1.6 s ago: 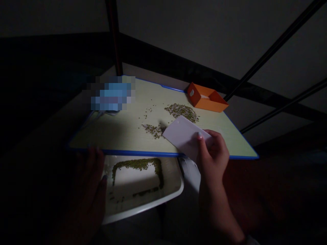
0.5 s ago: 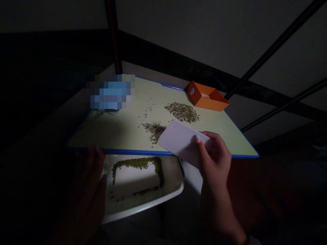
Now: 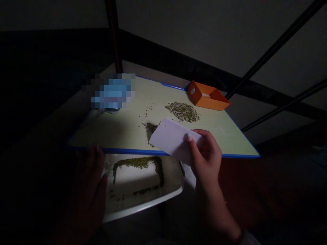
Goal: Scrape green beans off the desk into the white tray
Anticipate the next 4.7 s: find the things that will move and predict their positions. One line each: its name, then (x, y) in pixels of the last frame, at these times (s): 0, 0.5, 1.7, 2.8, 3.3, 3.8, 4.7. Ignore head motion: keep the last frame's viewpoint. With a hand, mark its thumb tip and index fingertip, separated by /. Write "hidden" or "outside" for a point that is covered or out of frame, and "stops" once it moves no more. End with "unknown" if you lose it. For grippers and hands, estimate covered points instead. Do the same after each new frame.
right hand: (189, 137)/(189, 136) (195, 137)/(196, 136) (193, 135)/(192, 135) (192, 139)/(193, 138) (192, 139)/(192, 138) (195, 138)/(195, 138) (192, 138)/(193, 137)

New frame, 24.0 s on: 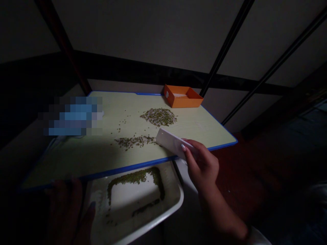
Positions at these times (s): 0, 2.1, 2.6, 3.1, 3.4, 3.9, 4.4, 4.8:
white plastic scraper: (174, 144) (178, 145) (182, 142) (178, 145) (176, 147) (172, 153) (179, 145) (177, 145)
right hand: (184, 150)/(183, 143) (190, 141)/(189, 134) (195, 137)/(195, 132) (190, 140)/(190, 134) (188, 141)/(188, 135) (185, 145)/(186, 138) (191, 141)/(192, 135) (189, 141)/(190, 134)

